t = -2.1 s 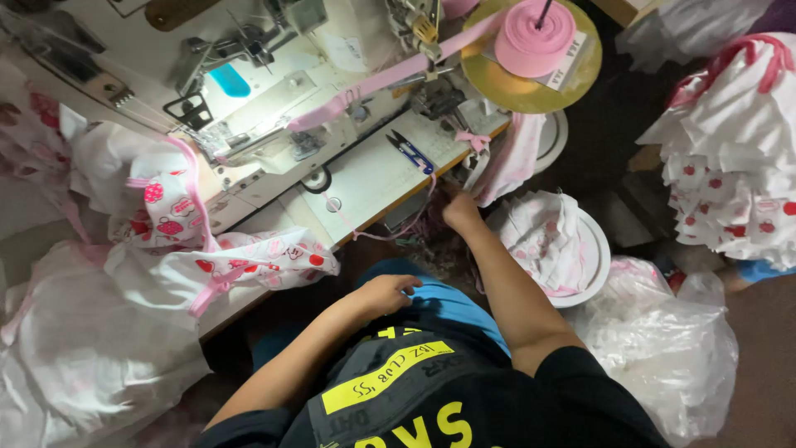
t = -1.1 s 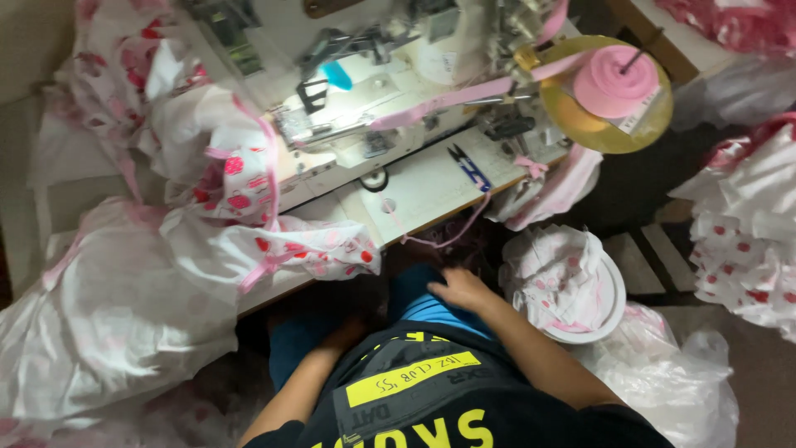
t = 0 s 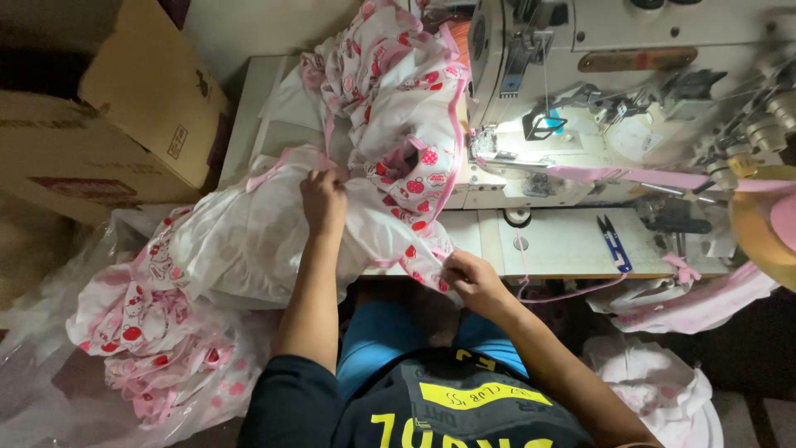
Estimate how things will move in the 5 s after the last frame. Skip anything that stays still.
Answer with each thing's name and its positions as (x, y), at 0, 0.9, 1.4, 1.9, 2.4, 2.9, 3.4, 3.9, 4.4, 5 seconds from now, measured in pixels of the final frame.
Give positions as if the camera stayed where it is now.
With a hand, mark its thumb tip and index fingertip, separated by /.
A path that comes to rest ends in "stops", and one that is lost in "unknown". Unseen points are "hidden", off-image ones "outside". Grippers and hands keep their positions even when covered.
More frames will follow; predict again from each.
white strawberry-print garment with pink trim: (392, 236) (442, 249) (458, 250) (457, 236) (457, 226) (448, 218) (447, 214) (440, 207) (428, 166) (431, 148)
left hand: (340, 186)/(341, 183) (477, 207)/(493, 192) (478, 200)/(479, 172) (433, 236)/(440, 215) (426, 192)/(424, 177) (425, 167)/(428, 153) (431, 270)/(446, 233) (431, 234)/(432, 227) (424, 134)/(438, 130) (401, 129)/(395, 111)
right hand: (446, 274)/(447, 273) (481, 260)/(478, 264) (514, 253)/(512, 258) (516, 256)/(514, 257) (503, 257)/(506, 259) (486, 251)/(482, 244) (499, 269)/(495, 241) (502, 249)/(499, 231) (485, 192)/(480, 182) (556, 238)/(553, 233)

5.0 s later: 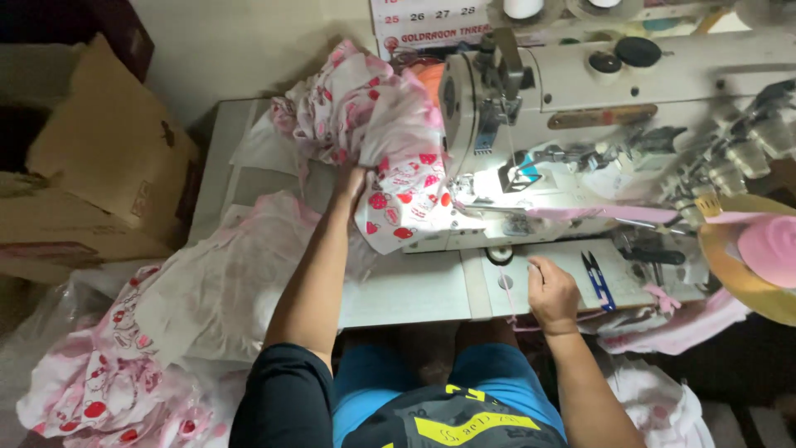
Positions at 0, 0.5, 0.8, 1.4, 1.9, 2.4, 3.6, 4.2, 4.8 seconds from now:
white strawberry-print garment with pink trim: (404, 180) (372, 160) (376, 153) (376, 153) (376, 153) (376, 153) (376, 153) (376, 153) hidden
white strawberry-print garment with pink trim: (224, 280) (224, 280) (224, 280) (254, 296) (418, 308) (433, 298) (427, 248) (415, 211) (404, 172)
left hand: (374, 163)/(367, 146) (303, 162)/(306, 126) (341, 316)/(339, 309) (248, 308)/(244, 318) (434, 242)/(441, 219) (452, 225)/(450, 205) (414, 292)/(422, 248) (394, 215)/(411, 204) (375, 213)/(385, 222)
right hand: (532, 264)/(528, 258) (536, 266)/(529, 259) (457, 275)/(443, 263) (340, 252)/(323, 229) (478, 290)/(471, 285) (492, 271)/(487, 276) (468, 288)/(469, 276) (464, 242)/(459, 229) (557, 285)/(554, 273)

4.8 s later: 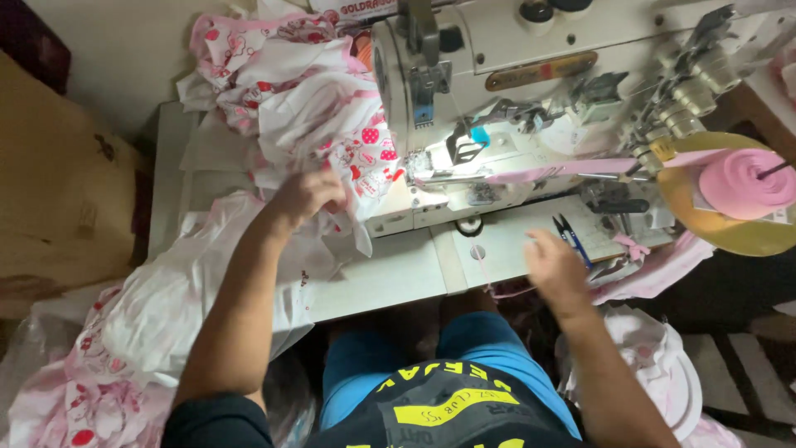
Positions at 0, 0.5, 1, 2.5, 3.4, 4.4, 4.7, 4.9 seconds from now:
white strawberry-print garment with pink trim: (348, 149) (325, 151) (325, 151) (325, 151) (325, 151) hidden hidden hidden
white strawberry-print garment with pink trim: (187, 286) (187, 286) (209, 301) (380, 275) (380, 247) (362, 187) (342, 185) (342, 185)
left hand: (336, 197)/(348, 204) (288, 243)/(291, 242) (288, 310)/(287, 305) (392, 266)/(398, 243) (354, 170)/(342, 158) (348, 164)/(357, 150) (294, 246)/(294, 240) (304, 336)/(302, 331)
right hand: (529, 244)/(526, 233) (553, 242)/(550, 232) (326, 289)/(315, 258) (456, 256)/(458, 257) (439, 264)/(434, 259) (427, 209)/(420, 199) (437, 248)/(424, 233) (367, 282)/(355, 275)

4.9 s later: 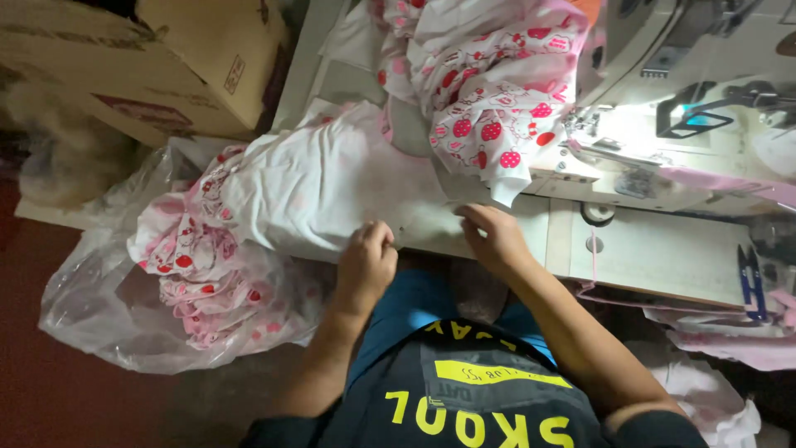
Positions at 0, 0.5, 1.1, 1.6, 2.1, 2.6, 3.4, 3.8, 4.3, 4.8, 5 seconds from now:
white strawberry-print garment with pink trim: (323, 180) (328, 178) (314, 208) (531, 241) (543, 240) (535, 219) (532, 183) (517, 180) (522, 126) (511, 151) (511, 151)
bunch of pink-trimmed printed garments: (473, 44) (473, 44) (473, 44) (473, 44) (473, 44) (473, 44) (473, 44) (473, 44) (473, 44) outside (472, 2)
left hand: (389, 248)/(388, 243) (390, 243)/(391, 237) (224, 157)/(213, 156) (537, 182)/(562, 158) (561, 150)/(564, 119) (478, 194)/(477, 177) (500, 171)/(513, 154) (481, 238)/(512, 217) (506, 117)/(523, 106) (420, 57)/(376, 20) (436, 38)/(415, 10)
right hand: (463, 222)/(455, 210) (427, 192)/(423, 178) (363, 228)/(351, 224) (571, 241)/(568, 248) (590, 226)/(595, 239) (583, 236)/(581, 242) (564, 240)/(560, 242) (564, 239)/(576, 220) (570, 170)/(569, 160) (548, 244)/(544, 229) (545, 257)/(541, 246)

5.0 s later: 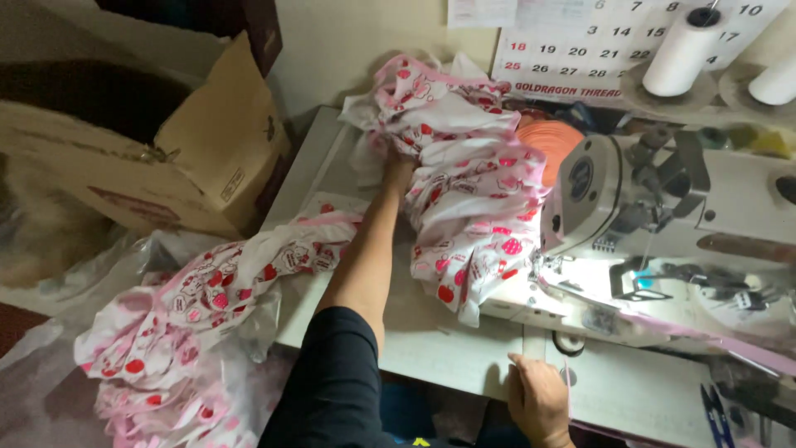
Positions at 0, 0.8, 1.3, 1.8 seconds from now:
bunch of pink-trimmed printed garments: (448, 137) (329, 243) (270, 262) (173, 326)
left hand: (418, 159)/(401, 135) (295, 269)/(263, 243) (288, 302)/(260, 261) (210, 352)/(179, 342)
right hand: (513, 369)/(510, 358) (393, 235)/(413, 209) (287, 278)/(300, 240) (291, 353)/(278, 301)

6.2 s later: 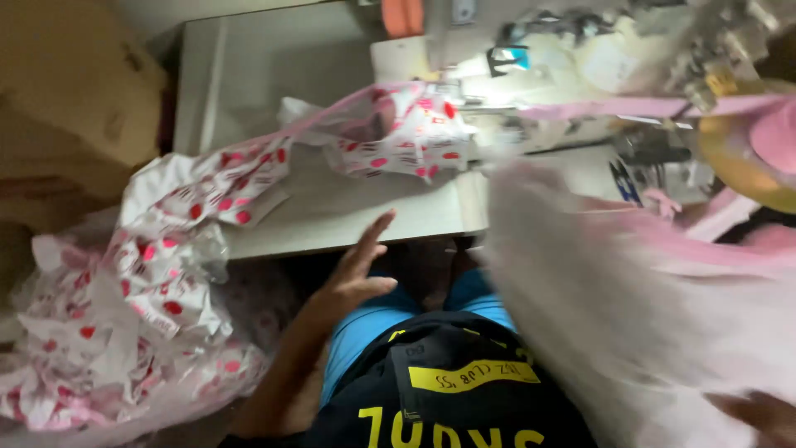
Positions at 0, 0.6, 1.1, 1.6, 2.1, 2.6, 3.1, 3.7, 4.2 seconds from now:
white strawberry-print garment with pink trim: (398, 134) (433, 121) (408, 108) (377, 80) (387, 81) stops
stack of white pink-trimmed garments: (634, 311) (231, 186) (234, 185) (234, 184) (234, 186) (232, 189) (236, 181) (216, 155) (216, 155)
left hand: (395, 283)/(387, 213) (251, 250)/(215, 232) (314, 213)/(307, 207) (319, 233)/(316, 238) (321, 235)/(314, 238) (320, 237)/(316, 236) (278, 161)/(280, 162) (272, 41)/(259, 25) (318, 189)/(310, 186)
right hand: (644, 314)/(713, 196) (383, 152)/(387, 132) (354, 110)/(361, 102) (356, 62)/(366, 45) (312, 63)/(323, 71) (342, 218)/(326, 189) (353, 172)/(349, 163) (361, 194)/(352, 182) (367, 170)/(351, 140)

